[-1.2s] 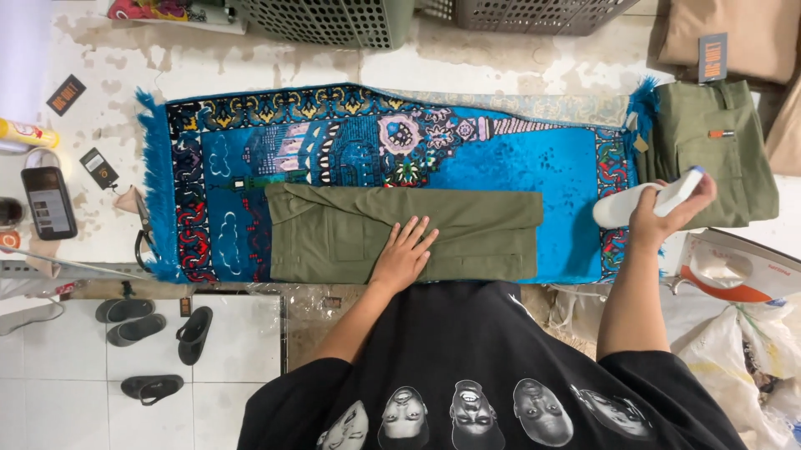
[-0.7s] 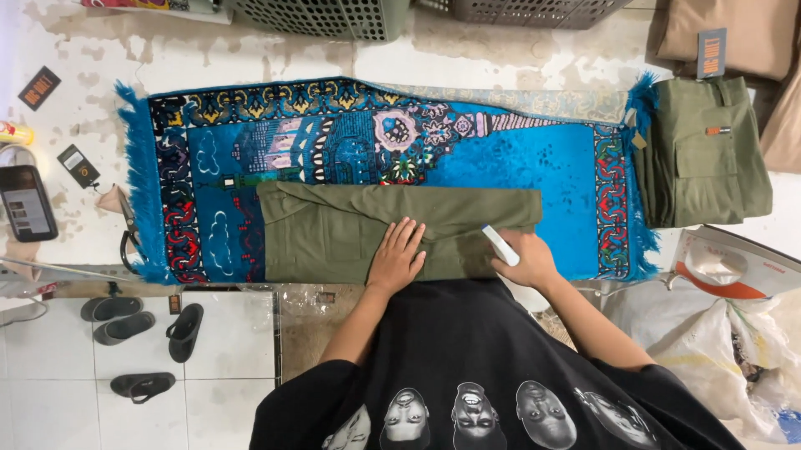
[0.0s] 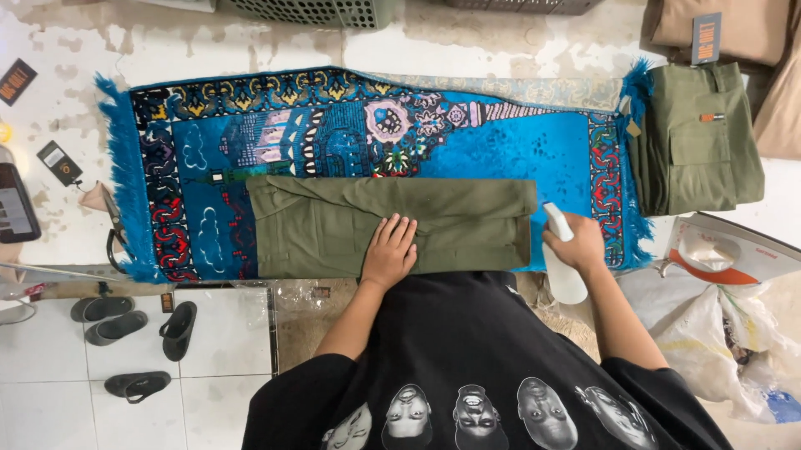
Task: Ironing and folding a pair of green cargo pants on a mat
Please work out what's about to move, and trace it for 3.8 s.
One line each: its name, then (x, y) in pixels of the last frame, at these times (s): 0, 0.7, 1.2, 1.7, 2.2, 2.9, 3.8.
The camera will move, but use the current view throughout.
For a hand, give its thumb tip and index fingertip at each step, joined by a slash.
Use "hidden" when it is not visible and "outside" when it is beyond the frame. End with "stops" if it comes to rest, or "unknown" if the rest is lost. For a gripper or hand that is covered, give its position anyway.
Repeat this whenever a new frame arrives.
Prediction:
white spray bottle: (562, 262) (600, 183) (606, 188) stops
white and orange clothes iron: (723, 256) (723, 256) (732, 253) (676, 291) (455, 193) (460, 193) (440, 192)
left hand: (415, 244)/(417, 221) (446, 252)/(440, 218) (438, 256)/(437, 224) (437, 256)/(436, 226) (441, 260)/(435, 232) (425, 223)/(413, 228) (413, 222)/(375, 201)
right hand: (542, 234)/(551, 227) (596, 177)/(651, 157) (707, 251)/(738, 279) (681, 301)/(677, 305) (462, 200)/(481, 187) (460, 202)/(471, 184) (435, 199)/(451, 182)

